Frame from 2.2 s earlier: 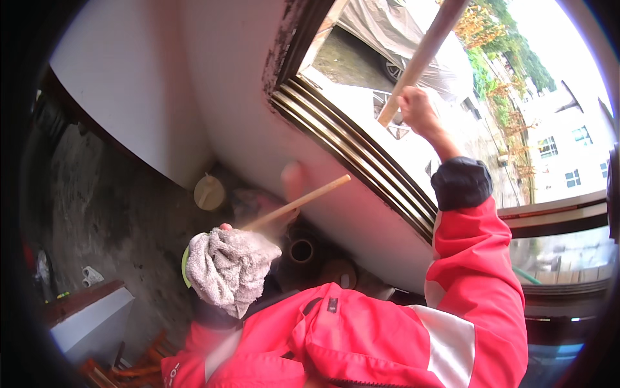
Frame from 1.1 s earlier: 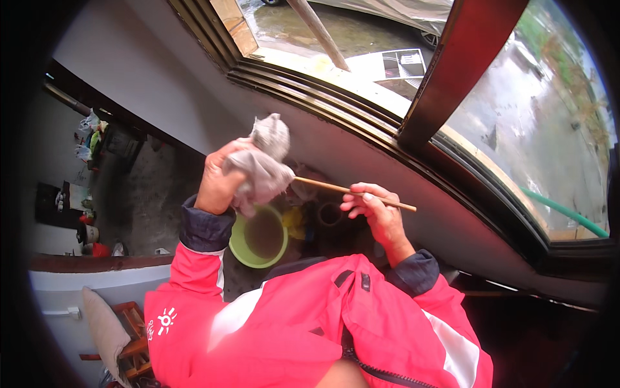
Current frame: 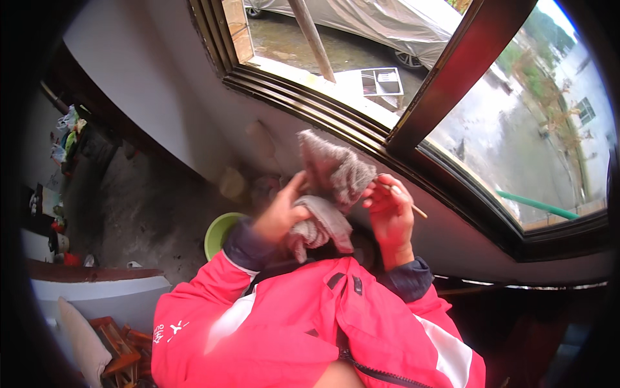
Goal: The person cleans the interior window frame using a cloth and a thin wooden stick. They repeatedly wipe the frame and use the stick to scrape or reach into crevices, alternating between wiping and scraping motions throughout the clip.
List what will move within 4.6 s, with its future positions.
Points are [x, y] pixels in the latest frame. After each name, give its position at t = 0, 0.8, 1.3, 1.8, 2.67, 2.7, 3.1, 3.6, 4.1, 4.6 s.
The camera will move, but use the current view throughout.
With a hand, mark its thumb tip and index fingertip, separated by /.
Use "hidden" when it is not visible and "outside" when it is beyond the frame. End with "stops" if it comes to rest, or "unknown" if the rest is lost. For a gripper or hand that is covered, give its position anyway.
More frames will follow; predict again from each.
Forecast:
grey terry cloth: [327, 192] [364, 163] [325, 131] [297, 137] [206, 191] [207, 192] [205, 193] [207, 195] [206, 196] [245, 179]
thin wooden stick: [399, 197] [404, 108] [371, 85] [361, 122] [225, 190] [226, 192] [222, 192] [222, 190] [218, 190] [266, 166]
left hand: [311, 209]/[312, 173] [356, 169]/[365, 155] [320, 138]/[325, 125] [291, 126]/[322, 139] [177, 193]/[198, 176] [177, 196]/[198, 178] [178, 195]/[196, 179] [178, 195]/[197, 180] [176, 198]/[195, 182] [223, 172]/[249, 164]
right hand: [396, 189]/[380, 175] [388, 98]/[377, 109] [358, 77]/[348, 90] [344, 115]/[328, 125] [310, 98]/[305, 98] [309, 98]/[306, 98] [312, 82]/[316, 83] [325, 105]/[326, 108] [361, 73]/[359, 72] [275, 160]/[268, 152]

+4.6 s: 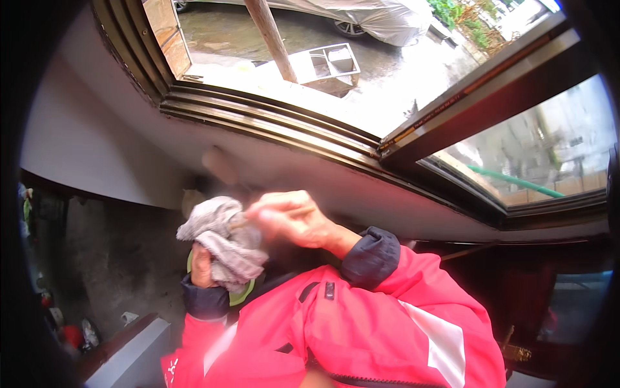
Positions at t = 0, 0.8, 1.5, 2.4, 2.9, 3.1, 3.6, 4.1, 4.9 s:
grey terry cloth: [225, 239] [308, 229] [389, 192] [300, 149] [207, 111] [205, 114] [196, 132] [160, 236] [159, 243]
thin wooden stick: [247, 221] [387, 204] [414, 137] [357, 89] [254, 68] [251, 72] [253, 85] [192, 217] [182, 227]
left hand: [200, 244]/[221, 214] [266, 232]/[266, 194] [387, 166]/[405, 170] [292, 141]/[302, 128] [195, 106]/[205, 93] [194, 108]/[203, 93] [190, 121]/[203, 107] [135, 245]/[152, 213] [138, 255]/[152, 225]
right hand: [260, 220]/[246, 207] [404, 195]/[396, 202] [405, 114]/[402, 134] [366, 66]/[352, 86] [251, 50]/[240, 70] [259, 49]/[246, 70] [254, 62]/[240, 87] [193, 96]/[184, 91] [186, 93]/[188, 94]

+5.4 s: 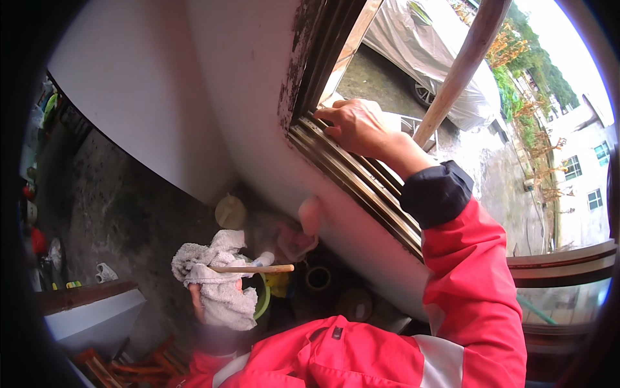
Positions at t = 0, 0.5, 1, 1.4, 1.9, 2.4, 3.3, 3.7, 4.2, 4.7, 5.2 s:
grey terry cloth: [218, 277] [213, 281] [212, 282] [212, 287] [214, 285] [214, 287] [348, 319] [397, 320] [418, 312] [459, 313] [456, 307]
thin wooden stick: [252, 269] [246, 272] [243, 272] [242, 275] [243, 275] [241, 278] [422, 302] [442, 311] [452, 311] [491, 314] [489, 305]
left hand: [186, 277]/[218, 253] [183, 283]/[211, 258] [179, 284]/[207, 263] [178, 291]/[204, 263] [176, 280]/[206, 258] [174, 284]/[204, 263] [341, 334]/[341, 299] [387, 334]/[380, 297] [420, 314]/[420, 296] [468, 295]/[476, 302] [464, 289]/[473, 297]
right hand: [331, 128]/[318, 116] [325, 120]/[322, 121] [356, 138]/[344, 133] [347, 140]/[349, 139] [397, 175]/[380, 163] [388, 166]/[390, 165] [431, 297]/[414, 293] [453, 304]/[448, 309] [465, 311]/[458, 309] [499, 306]/[487, 304] [500, 298]/[486, 295]

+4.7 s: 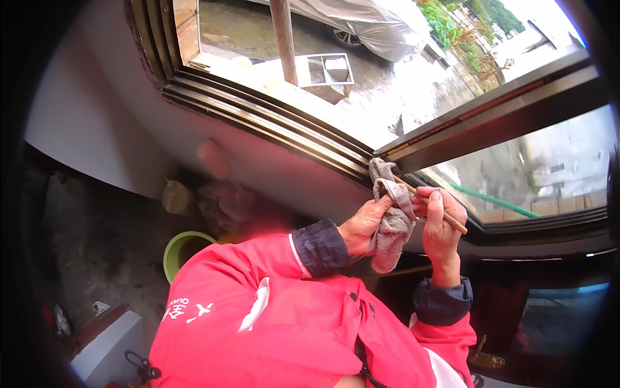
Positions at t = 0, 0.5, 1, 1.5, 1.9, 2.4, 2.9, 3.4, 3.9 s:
grey terry cloth: [391, 213] [389, 208] [335, 173] [326, 167] [308, 152] [314, 154] [290, 136] [236, 111] [229, 104]
thin wooden stick: [429, 204] [421, 192] [380, 155] [375, 118] [358, 113] [361, 101] [343, 86] [293, 67] [287, 67]
left hand: [392, 189]/[411, 197] [389, 185]/[407, 193] [328, 157]/[347, 159] [317, 148]/[337, 147] [299, 139]/[317, 133] [303, 144]/[318, 139] [287, 128]/[295, 121] [226, 106]/[240, 97] [219, 96]/[228, 87]
right hand: [434, 190]/[419, 192] [430, 179]/[414, 182] [390, 142]/[372, 148] [385, 102]/[369, 114] [366, 96]/[351, 108] [368, 85]/[354, 98] [348, 72]/[337, 83] [298, 55]/[288, 65] [296, 52]/[282, 62]

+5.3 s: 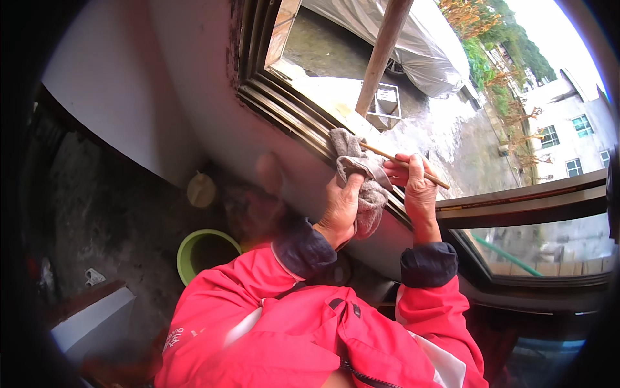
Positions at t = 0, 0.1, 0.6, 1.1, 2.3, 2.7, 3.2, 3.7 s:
grey terry cloth: [362, 179] [358, 175] [357, 172] [364, 187] [308, 127] [301, 120] [297, 111] [316, 122]
thin wooden stick: [404, 165] [400, 162] [398, 162] [416, 149] [347, 82] [339, 83] [333, 65] [343, 61]
left hand: [359, 170]/[368, 164] [353, 166]/[363, 160] [356, 168]/[362, 161] [359, 180]/[370, 172] [301, 114]/[311, 108] [291, 105]/[301, 98] [283, 94]/[296, 88] [306, 105]/[311, 94]
right hand: [414, 154]/[396, 156] [411, 151]/[393, 153] [409, 151]/[390, 153] [426, 136]/[410, 143] [353, 70]/[336, 79] [346, 71]/[330, 76] [337, 49]/[321, 59] [338, 45]/[326, 61]

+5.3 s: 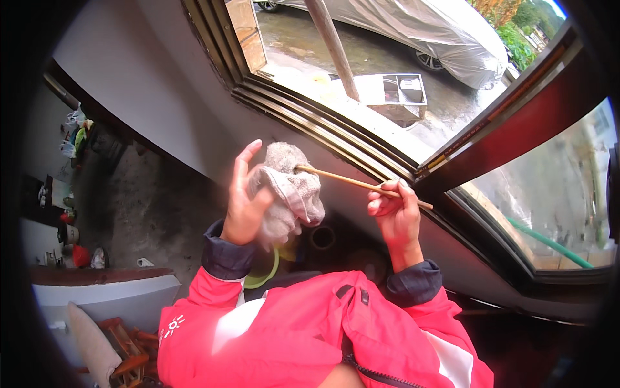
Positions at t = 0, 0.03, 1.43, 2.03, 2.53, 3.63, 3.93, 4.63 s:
grey terry cloth: [288, 192] [290, 193] [306, 230] [388, 188] [382, 167] [277, 104] stops
thin wooden stick: [364, 185] [362, 186] [354, 196] [414, 158] [408, 140] [294, 69] [288, 71] [298, 71]
left hand: [278, 185]/[273, 151] [283, 191]/[277, 153] [282, 230]/[266, 162] [396, 189]/[414, 202] [395, 174]/[408, 179] [275, 97]/[287, 91] [275, 97]/[286, 91] [274, 104]/[286, 98]
right hand: [405, 182]/[384, 185] [401, 184]/[379, 186] [394, 193]/[387, 206] [432, 143]/[413, 150] [428, 119]/[412, 133] [301, 54]/[294, 67] [291, 55]/[285, 70] [310, 52]/[301, 67]

